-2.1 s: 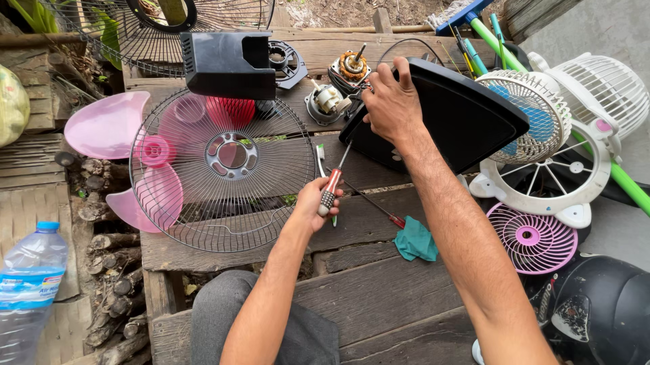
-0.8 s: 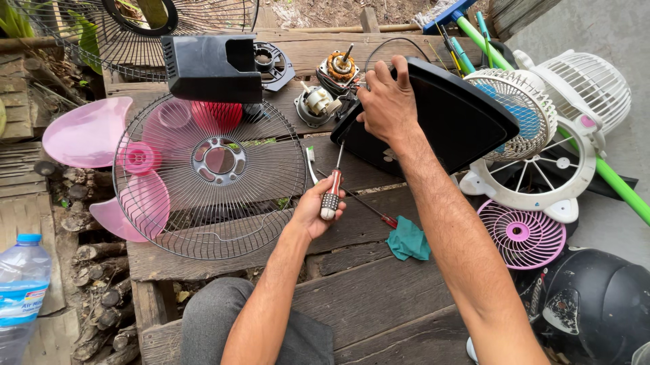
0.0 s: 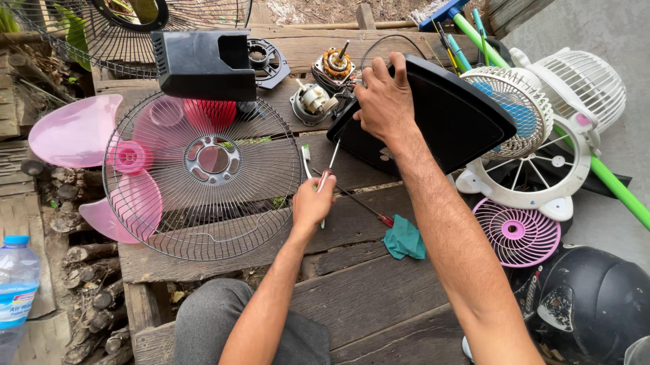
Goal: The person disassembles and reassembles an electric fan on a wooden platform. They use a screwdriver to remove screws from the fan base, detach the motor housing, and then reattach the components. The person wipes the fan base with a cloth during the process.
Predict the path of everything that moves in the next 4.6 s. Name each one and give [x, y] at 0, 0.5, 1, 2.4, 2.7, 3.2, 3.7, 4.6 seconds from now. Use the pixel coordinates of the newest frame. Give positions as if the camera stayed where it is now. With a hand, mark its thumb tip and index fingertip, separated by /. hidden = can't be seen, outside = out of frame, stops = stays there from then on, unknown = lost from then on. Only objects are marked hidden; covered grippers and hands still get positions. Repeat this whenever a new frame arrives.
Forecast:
screwdriver with stars-and-stripes handle: [326, 175] [332, 177] [325, 173] [330, 176] [330, 197] [343, 217] [385, 267] [472, 330]
black fan base: [435, 116] [434, 117] [433, 117] [434, 119] [429, 116] [433, 119] [426, 130] [426, 130]
left hand: [332, 177]/[328, 183] [328, 177]/[335, 182] [330, 183]/[318, 176] [332, 177]/[329, 188] [335, 188]/[328, 197] [334, 196]/[332, 198] [356, 224]/[353, 217] [404, 283]/[405, 267]
right hand: [357, 115]/[368, 95] [357, 115]/[367, 95] [355, 113]/[367, 96] [359, 118]/[364, 97] [370, 106]/[367, 98] [381, 112]/[373, 102] [399, 224]/[402, 209] [472, 278]/[471, 272]

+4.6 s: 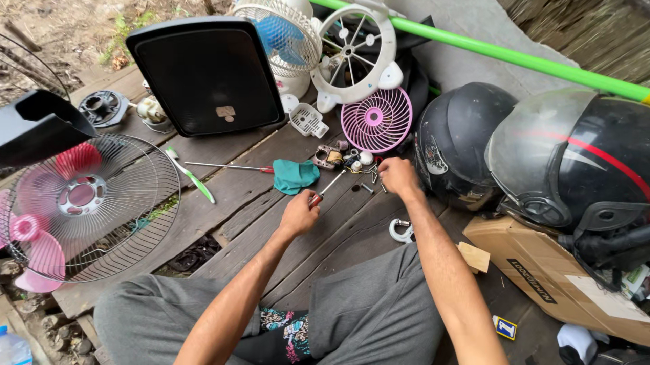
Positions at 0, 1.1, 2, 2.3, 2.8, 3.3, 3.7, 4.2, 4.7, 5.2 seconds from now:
screwdriver with stars-and-stripes handle: [318, 198] [347, 175] [343, 184] stops
teal cloth: [295, 175] [300, 166] [335, 157] [332, 155] [330, 175] [337, 175] [343, 175] [335, 171] [331, 166] [329, 170]
small metal screw: hidden [379, 163] hidden hidden [334, 149] [344, 148] [345, 147] [337, 145] [342, 147] [349, 145]
left hand: [317, 207]/[314, 195] [331, 191]/[327, 181] [334, 156]/[334, 143] [329, 162]/[326, 156] [329, 144]/[337, 158] [340, 150]/[350, 160] [345, 151]/[348, 162] [335, 145]/[339, 152] [335, 149]/[330, 154] [332, 178]/[334, 156]
right hand: [381, 173]/[380, 169] [381, 162]/[383, 160] [343, 152]/[342, 146] [338, 159]/[340, 153] [335, 159]/[334, 143] [349, 155]/[345, 148] [349, 145]/[344, 147] [341, 147]/[339, 141] [347, 144]/[344, 145] [352, 148]/[352, 143]

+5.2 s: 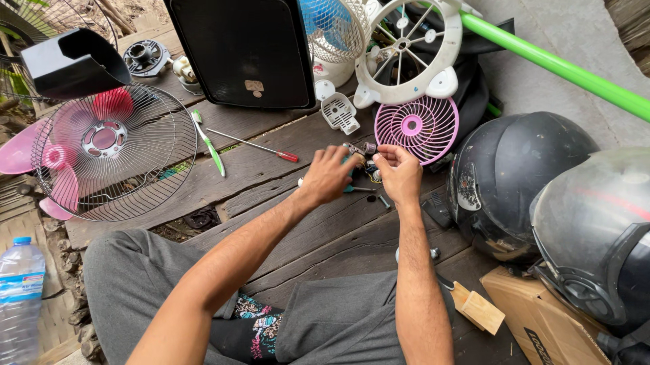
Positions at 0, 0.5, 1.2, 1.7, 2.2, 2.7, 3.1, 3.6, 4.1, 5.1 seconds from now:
screwdriver with stars-and-stripes handle: [353, 189] [317, 186] [333, 185] [328, 168] [316, 181] [291, 167] [294, 149] [288, 131] [291, 130] [284, 117]
teal cloth: [346, 172] [334, 192] stops
small metal screw: [374, 151] [370, 153] [368, 145] [355, 151] [351, 154] [319, 136] [299, 125] [304, 118] [315, 118] [314, 109]
left hand: [348, 181]/[356, 159] [353, 191]/[355, 184] [345, 161]/[344, 158] [332, 141]/[344, 143] [348, 147]/[353, 151] [304, 138]/[310, 141] [285, 122]/[294, 123] [297, 116]/[304, 118] [309, 116]/[318, 119] [311, 109]/[317, 113]
right hand: [376, 155]/[378, 149] [373, 155]/[373, 150] [374, 148]/[375, 142] [362, 155]/[360, 149] [356, 156]/[356, 150] [314, 183]/[318, 162] [328, 171]/[328, 155] [325, 157]/[326, 145] [321, 157]/[327, 146] [305, 149]/[322, 142]

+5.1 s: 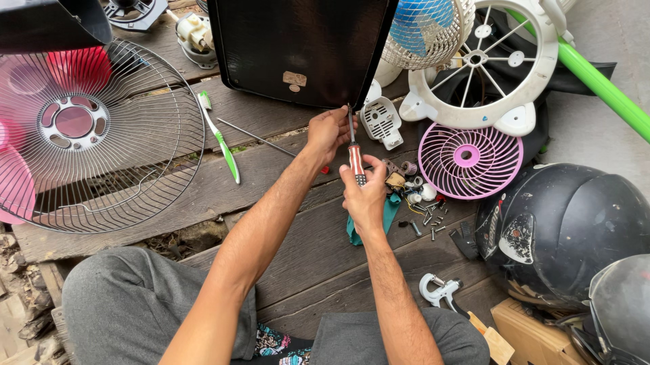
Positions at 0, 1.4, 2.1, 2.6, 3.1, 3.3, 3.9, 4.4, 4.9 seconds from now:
left hand: [345, 106]/[350, 112] [350, 120]/[362, 124] [350, 121]/[362, 127] [358, 123]/[354, 132] [351, 123]/[359, 127] [354, 121]/[358, 127] [343, 106]/[343, 101] stops
right hand: [344, 169]/[361, 159] [368, 157]/[355, 158] [368, 156]/[349, 159] [353, 160]/[358, 163] [341, 166]/[364, 152] [344, 167]/[364, 148] [346, 168]/[370, 149] [365, 159]/[353, 160] [347, 166]/[364, 160]

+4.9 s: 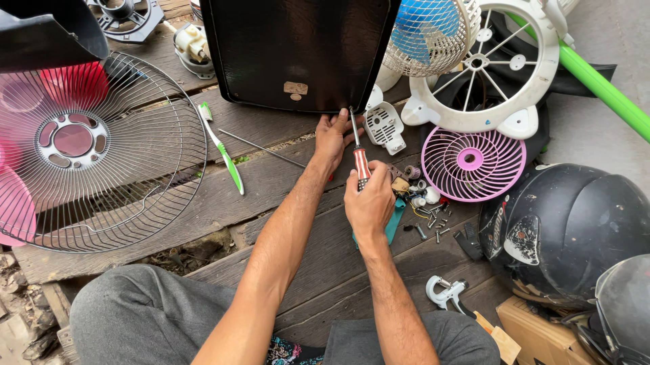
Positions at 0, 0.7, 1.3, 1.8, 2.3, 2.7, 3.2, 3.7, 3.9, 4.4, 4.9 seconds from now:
right hand: [353, 173]/[370, 167] [350, 171]/[367, 162] [352, 163]/[357, 161] [358, 163]/[356, 160] [349, 167]/[364, 163] [362, 163]/[348, 161] [351, 164]/[362, 161] [367, 158]/[354, 161] [349, 164]/[363, 160] [362, 161]/[347, 163] [349, 159]/[360, 144]

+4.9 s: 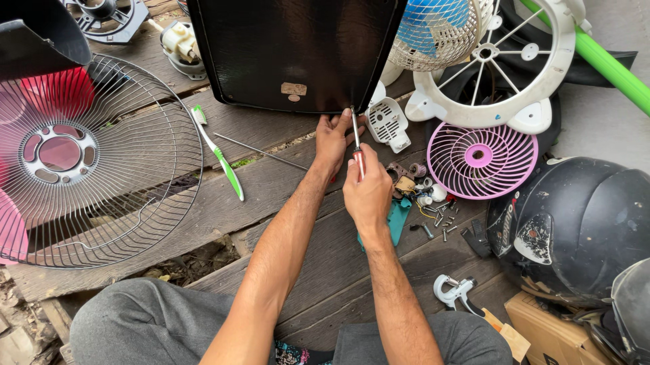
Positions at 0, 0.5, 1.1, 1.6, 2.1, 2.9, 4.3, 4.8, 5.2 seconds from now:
screwdriver with stars-and-stripes handle: [359, 156] [357, 158] [367, 160] [363, 192] [366, 213] [379, 256] [394, 252] stops
teal cloth: [396, 219] [396, 219] [396, 219] [396, 219] [397, 235] [435, 224] [399, 223] stops
small metal screw: hidden hidden hidden hidden hidden hidden hidden [448, 216] [462, 224]
left hand: [347, 110]/[346, 106] [349, 113]/[347, 111] [347, 110]/[347, 103] [361, 189]/[371, 192] [367, 216]/[368, 223] [383, 262]/[371, 268] [400, 258]/[387, 263] [399, 257]/[387, 258] [394, 262]/[383, 263]
right hand: [352, 160]/[363, 143] [356, 157]/[357, 147] [362, 164]/[363, 154] [368, 211]/[374, 191] [386, 215]/[394, 206] [423, 213]/[431, 202] [454, 228]/[450, 221] [451, 225]/[448, 221] [461, 228]/[462, 218]

